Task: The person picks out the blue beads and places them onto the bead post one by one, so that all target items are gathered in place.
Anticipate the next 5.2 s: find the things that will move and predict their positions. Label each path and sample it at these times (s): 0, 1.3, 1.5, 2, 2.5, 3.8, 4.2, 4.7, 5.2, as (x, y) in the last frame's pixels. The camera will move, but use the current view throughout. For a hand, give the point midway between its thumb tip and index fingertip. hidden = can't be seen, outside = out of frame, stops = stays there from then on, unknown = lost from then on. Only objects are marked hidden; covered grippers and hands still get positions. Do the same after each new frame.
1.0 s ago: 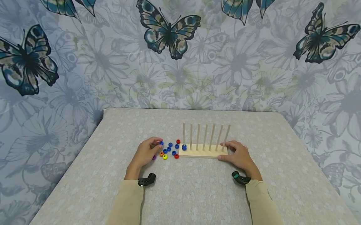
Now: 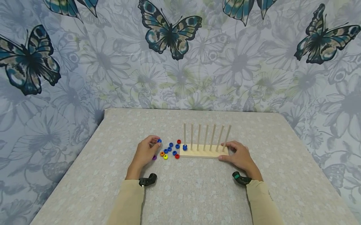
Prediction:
blue bead: (160, 141) (157, 136) (156, 135) (156, 132) (156, 129) (166, 116) (169, 113) (173, 112) (175, 112)
left hand: (156, 141) (154, 136) (153, 135) (153, 132) (153, 129) (163, 116) (166, 113) (169, 112) (172, 113)

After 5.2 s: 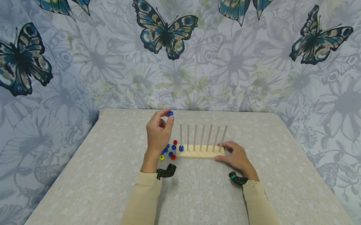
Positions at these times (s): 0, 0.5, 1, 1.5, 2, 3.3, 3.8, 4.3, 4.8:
blue bead: (171, 113) (173, 114) (175, 116) (178, 118) (180, 120) (180, 123) stops
left hand: (167, 113) (169, 114) (172, 116) (175, 119) (177, 120) (178, 123) stops

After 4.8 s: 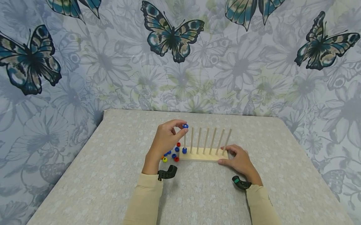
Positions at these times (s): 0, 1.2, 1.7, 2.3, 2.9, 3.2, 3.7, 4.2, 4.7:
blue bead: (186, 126) (185, 149) stops
left hand: (183, 127) (181, 125) (178, 124) (173, 123) (171, 127) (172, 132) (168, 139) (166, 144) (162, 146)

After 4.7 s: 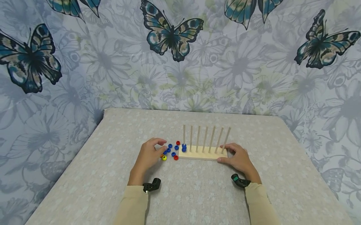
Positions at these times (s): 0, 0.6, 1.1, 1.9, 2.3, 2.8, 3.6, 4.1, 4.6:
left hand: (162, 145) (162, 148) (162, 149) (161, 152) (161, 152) (161, 152) (161, 153) (161, 152) (161, 148)

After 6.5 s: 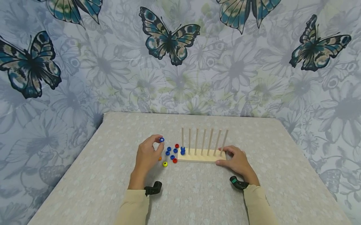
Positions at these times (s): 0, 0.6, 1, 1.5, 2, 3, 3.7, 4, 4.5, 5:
blue bead: (162, 139) (164, 133) (165, 129) (165, 123) (170, 120) (175, 121) (179, 122) (179, 123) (180, 123) (182, 124)
left hand: (158, 140) (160, 133) (161, 130) (162, 122) (167, 120) (172, 121) (176, 122) (175, 122) (176, 123) (178, 124)

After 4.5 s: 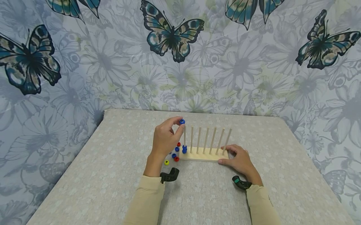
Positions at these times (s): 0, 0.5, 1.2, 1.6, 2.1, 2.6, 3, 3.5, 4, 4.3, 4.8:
blue bead: (183, 122) (184, 122) (184, 123) (184, 123) (185, 124) (185, 125) (185, 125) (184, 125) (184, 126) (183, 140) (183, 140)

